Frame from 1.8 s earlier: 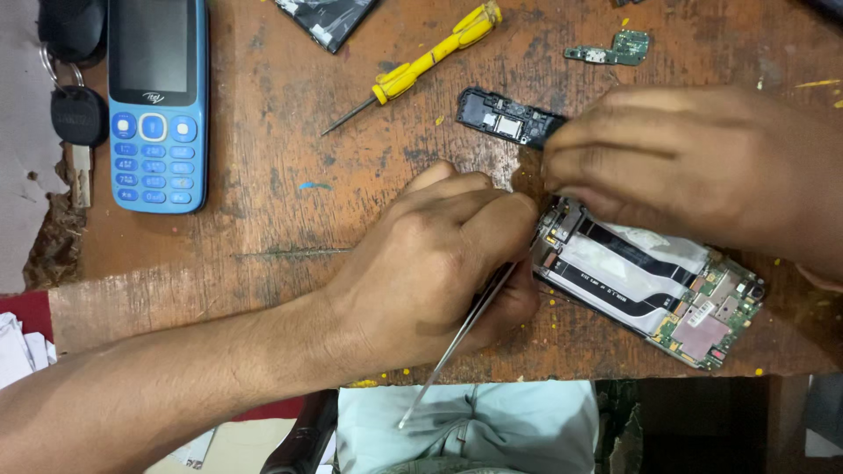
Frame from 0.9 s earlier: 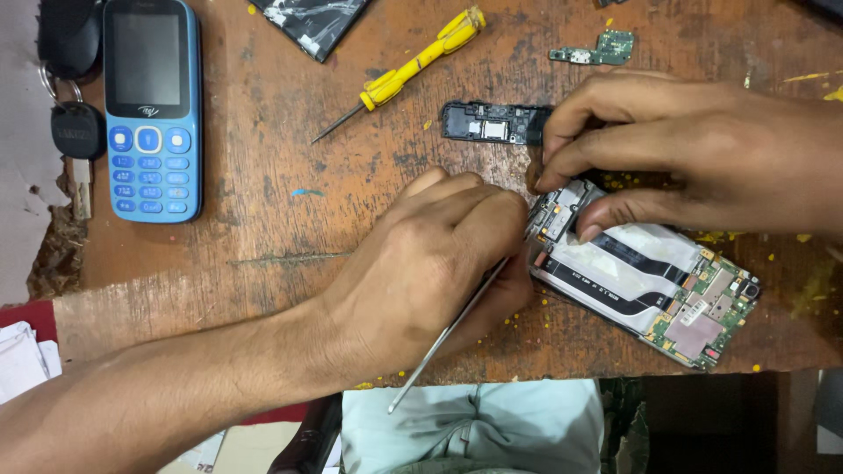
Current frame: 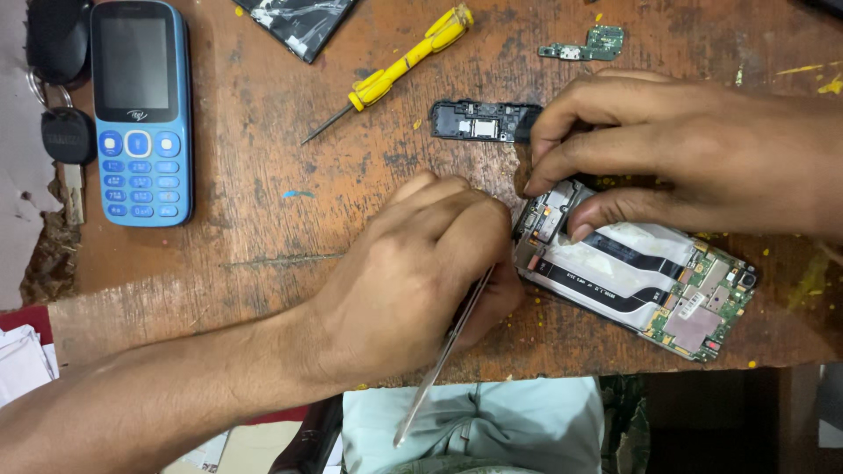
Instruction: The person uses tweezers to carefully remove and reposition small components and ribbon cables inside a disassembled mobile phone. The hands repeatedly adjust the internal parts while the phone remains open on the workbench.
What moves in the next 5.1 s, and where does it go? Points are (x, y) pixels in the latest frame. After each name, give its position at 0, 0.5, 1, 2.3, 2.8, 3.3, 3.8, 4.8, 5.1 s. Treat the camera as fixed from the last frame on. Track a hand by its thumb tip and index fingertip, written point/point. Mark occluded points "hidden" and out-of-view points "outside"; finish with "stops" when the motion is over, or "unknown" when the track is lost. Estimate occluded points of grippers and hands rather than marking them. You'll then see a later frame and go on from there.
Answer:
left hand: (496, 291)/(487, 269) (500, 294)/(493, 263) (511, 301)/(500, 274) (507, 286)/(492, 262) (509, 281)/(491, 263) (508, 290)/(493, 266) (513, 284)/(494, 265) (496, 292)/(488, 265) (501, 293)/(494, 262)

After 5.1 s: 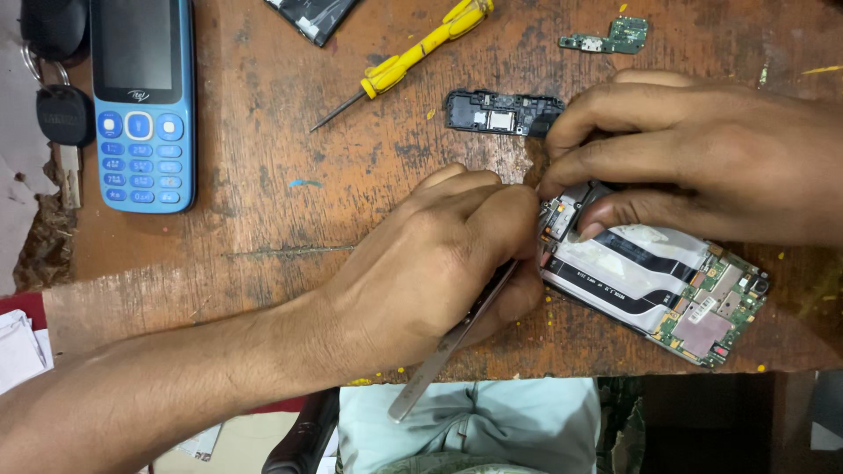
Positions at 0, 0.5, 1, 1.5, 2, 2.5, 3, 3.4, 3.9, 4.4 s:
metal tweezers: (468, 323) (468, 335) (469, 336) (472, 332) (469, 337) (469, 339) (466, 353) (474, 361) (473, 365) (462, 339)
left hand: (514, 291)/(510, 258) (524, 283)/(513, 255) (528, 285)/(514, 256) (525, 285)/(517, 258) (526, 291)/(514, 263) (530, 305)/(515, 266) (516, 301)/(514, 257) (515, 307)/(503, 277) (531, 312)/(505, 286) (510, 284)/(500, 278)
right hand: (595, 244)/(546, 192) (595, 243)/(545, 192) (595, 245)/(547, 191) (596, 242)/(546, 190) (601, 245)/(550, 190) (587, 239)/(551, 203) (605, 219)/(543, 197) (584, 226)/(548, 188) (577, 242)/(543, 211) (622, 166)/(665, 130)

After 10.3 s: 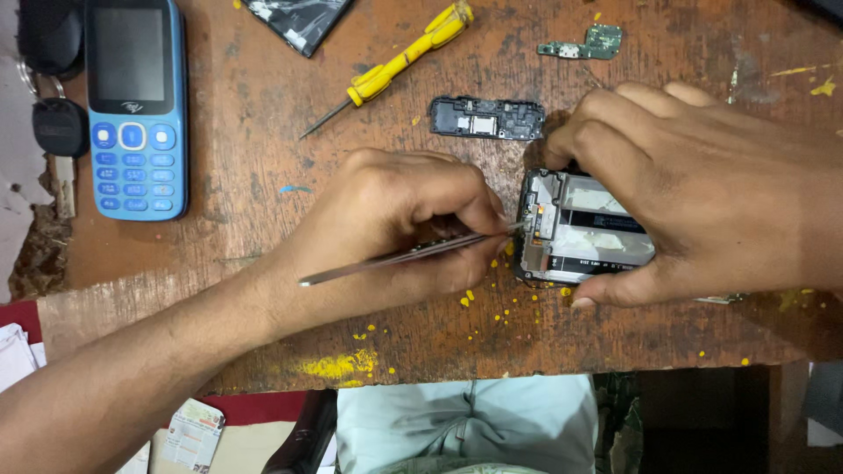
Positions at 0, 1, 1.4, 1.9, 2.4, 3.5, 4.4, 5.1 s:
metal tweezers: (415, 254) (415, 259) (418, 261) (417, 262) (419, 262) (409, 255) (400, 259) (408, 271)
left hand: (492, 260)/(476, 244) (488, 266)/(476, 252) (488, 266)/(474, 255) (489, 250)/(479, 249) (485, 263)/(479, 249) (482, 258)/(467, 251) (481, 264)/(462, 247) (478, 270)/(455, 257)

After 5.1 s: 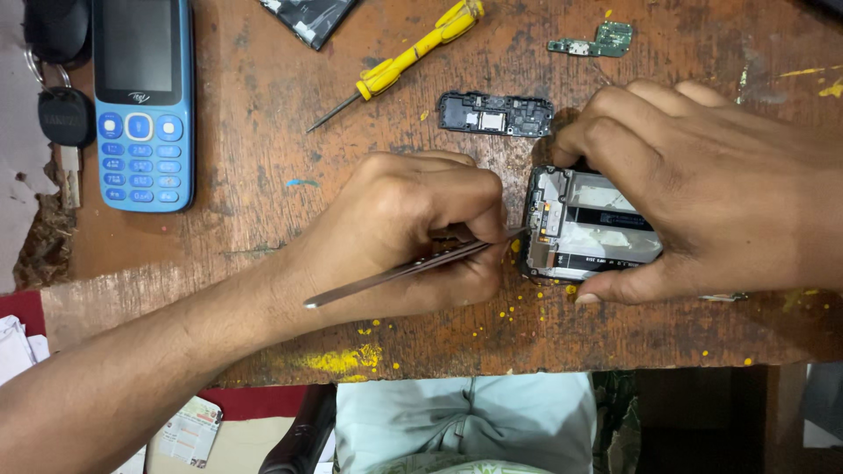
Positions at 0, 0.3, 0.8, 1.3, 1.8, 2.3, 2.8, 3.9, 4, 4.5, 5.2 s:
metal tweezers: (418, 267) (420, 276) (423, 292) (424, 294) (413, 281) (423, 285) (422, 281) (424, 290) (424, 288) (429, 291) (432, 294)
left hand: (488, 268)/(466, 255) (495, 275)/(478, 259) (498, 286)/(480, 263) (500, 289)/(487, 267) (488, 265)/(466, 251) (490, 276)/(478, 250) (490, 269)/(473, 253) (498, 278)/(481, 253) (502, 278)/(483, 257) stops
right hand: (597, 291)/(566, 159) (598, 293)/(566, 157) (599, 292)/(565, 157) (597, 295)/(567, 158) (612, 306)/(557, 156) (588, 228)/(557, 189) (579, 230)/(555, 201) (574, 221)/(549, 198) stops

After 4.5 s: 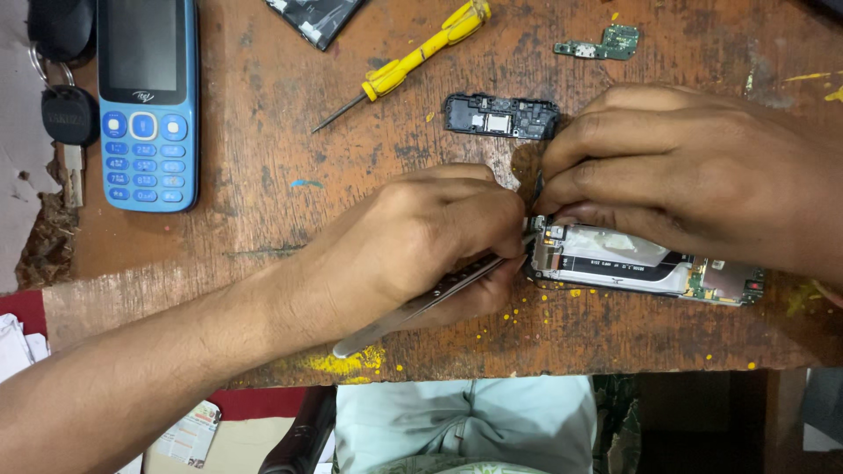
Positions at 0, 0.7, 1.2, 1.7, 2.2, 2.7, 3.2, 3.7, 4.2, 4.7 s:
metal tweezers: (435, 295) (438, 298) (431, 290) (439, 298) (437, 294) (424, 283) (393, 283) (384, 272) (394, 284) (441, 297)
left hand: (510, 284)/(497, 265) (506, 282)/(492, 264) (510, 287)/(486, 263) (505, 281)/(496, 257) (509, 282)/(491, 257) (504, 279)/(482, 252) (482, 245)/(450, 235) (480, 222)/(448, 214) (479, 239)/(454, 250) (498, 282)/(489, 269)
right hand: (578, 224)/(553, 201) (580, 224)/(553, 200) (583, 234)/(554, 205) (582, 231)/(553, 199) (585, 238)/(554, 201) (583, 240)/(548, 205) (582, 236)/(534, 219) (592, 230)/(520, 206) (598, 153)/(612, 139) (634, 283)/(549, 141)

